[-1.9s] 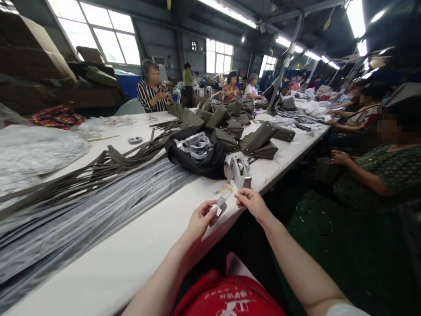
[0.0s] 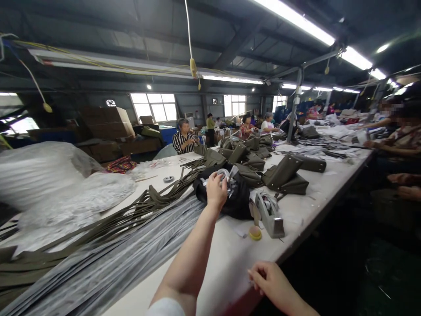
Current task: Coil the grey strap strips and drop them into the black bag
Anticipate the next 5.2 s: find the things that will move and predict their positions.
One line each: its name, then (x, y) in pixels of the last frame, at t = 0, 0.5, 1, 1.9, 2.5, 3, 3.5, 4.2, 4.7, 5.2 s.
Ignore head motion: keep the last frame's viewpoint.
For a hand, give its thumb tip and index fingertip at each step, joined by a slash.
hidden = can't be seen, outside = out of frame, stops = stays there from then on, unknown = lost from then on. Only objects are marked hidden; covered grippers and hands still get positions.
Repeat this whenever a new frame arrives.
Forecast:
grey strap in plastic sleeve: hidden hidden (160, 245) (191, 259) (192, 255) (245, 290) (310, 259) (250, 278) (251, 273) (264, 288)
left hand: (224, 180)/(223, 175) (157, 234)/(152, 227) (161, 246)/(157, 251) (189, 276)/(190, 280) (194, 275)/(197, 279) (212, 242)/(232, 250) (238, 243)/(248, 250) (239, 257)/(250, 260) unknown
right hand: (248, 272)/(253, 287) (263, 292)/(268, 311) (258, 286)/(263, 302) unknown

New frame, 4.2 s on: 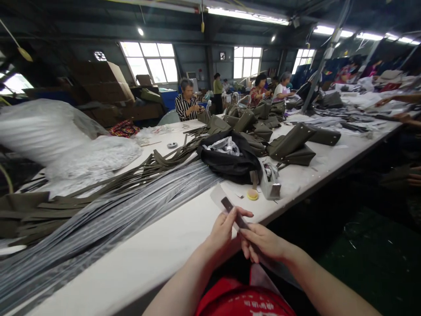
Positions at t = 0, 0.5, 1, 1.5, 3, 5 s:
grey strap in plastic sleeve: (242, 225) (244, 222) (254, 232) (245, 234) (243, 210) (169, 208)
right hand: (242, 229)/(244, 245) (247, 225)/(239, 227) (252, 220)/(249, 230) (258, 235)/(265, 245) (254, 217)/(251, 207) (229, 218)/(228, 224)

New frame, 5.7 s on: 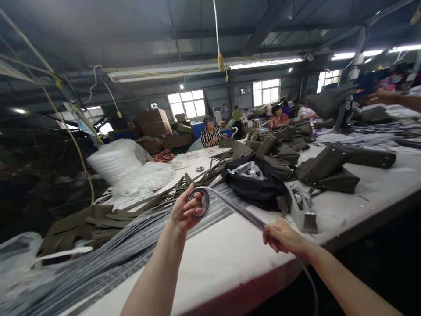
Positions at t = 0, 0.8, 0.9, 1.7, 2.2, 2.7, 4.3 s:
grey strap in plastic sleeve: (201, 201) (209, 182) (230, 201) (226, 198) (255, 242) (258, 244) (232, 244)
left hand: (194, 187)/(197, 198) (217, 183)/(218, 185) (237, 210)/(234, 212) (221, 188)/(231, 191) (251, 224)/(258, 253) (243, 221)/(251, 230) (229, 238)/(232, 236)
right hand: (264, 226)/(264, 244) (253, 277)/(255, 297) (276, 227)/(276, 249) (253, 271)/(256, 286) (275, 235)/(286, 246) (258, 247)/(255, 244) unknown

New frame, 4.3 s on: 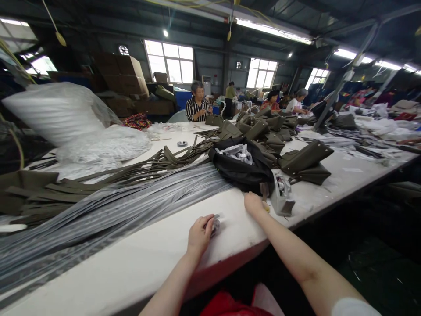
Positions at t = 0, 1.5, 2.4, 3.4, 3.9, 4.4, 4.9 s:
grey strap in plastic sleeve: (214, 226) (212, 216) (217, 218) (211, 219) stops
brown cardboard tag: hidden (249, 230) (249, 229) (240, 209) (241, 207) (246, 197) (228, 209)
brown cardboard strip: hidden hidden hidden hidden (228, 202) (240, 203) (240, 203)
left hand: (212, 220)/(214, 217) (208, 205)/(210, 204) (213, 209)/(215, 208) (208, 210)/(210, 209) (207, 210)/(210, 209) (205, 211)/(209, 210) (202, 206)/(206, 207)

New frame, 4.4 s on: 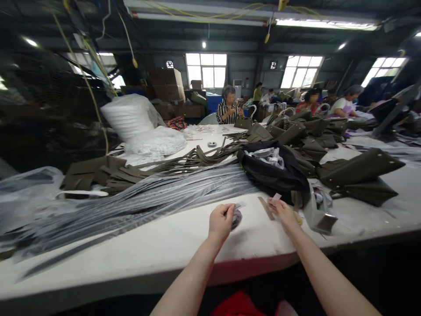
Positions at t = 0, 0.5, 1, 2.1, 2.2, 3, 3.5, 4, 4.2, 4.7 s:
grey strap in plastic sleeve: (236, 217) (236, 218) (238, 217) (248, 229) (251, 229) (264, 248) (262, 250) (265, 247) (261, 241) (261, 234)
brown cardboard tag: (274, 202) (255, 209) (257, 240) (253, 231) (256, 232) hidden hidden hidden hidden hidden
left hand: (232, 207)/(235, 207) (230, 201)/(233, 204) (233, 200)/(235, 203) (248, 209)/(250, 213) (250, 209)/(251, 214) (268, 242)/(271, 245) (265, 235)/(263, 240) (271, 250)/(268, 241) (270, 251)/(271, 246) (264, 227)/(264, 228)
right hand: (272, 199)/(268, 200) (269, 209)/(264, 205) (257, 237)/(247, 227) (256, 227)/(252, 232) (258, 226)/(253, 230) (264, 220)/(263, 234) (269, 229)/(263, 238) (274, 241)/(266, 239) (274, 245)/(264, 241) (291, 213)/(285, 210)

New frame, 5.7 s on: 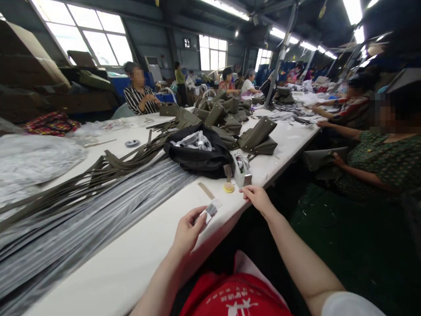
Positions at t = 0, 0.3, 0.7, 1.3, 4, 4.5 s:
grey strap in plastic sleeve: (209, 213) (213, 211) (211, 212) (205, 215) (191, 143) (191, 143)
left hand: (208, 214)/(208, 209) (211, 213)/(213, 208) (207, 214)/(211, 209) (199, 215)/(204, 215) (125, 203)/(126, 204) (117, 207)/(115, 200)
right hand: (242, 190)/(239, 193) (213, 219)/(213, 226) (209, 217)/(212, 227) (204, 227)/(200, 234) (220, 242)/(222, 248) (217, 245)/(218, 251)

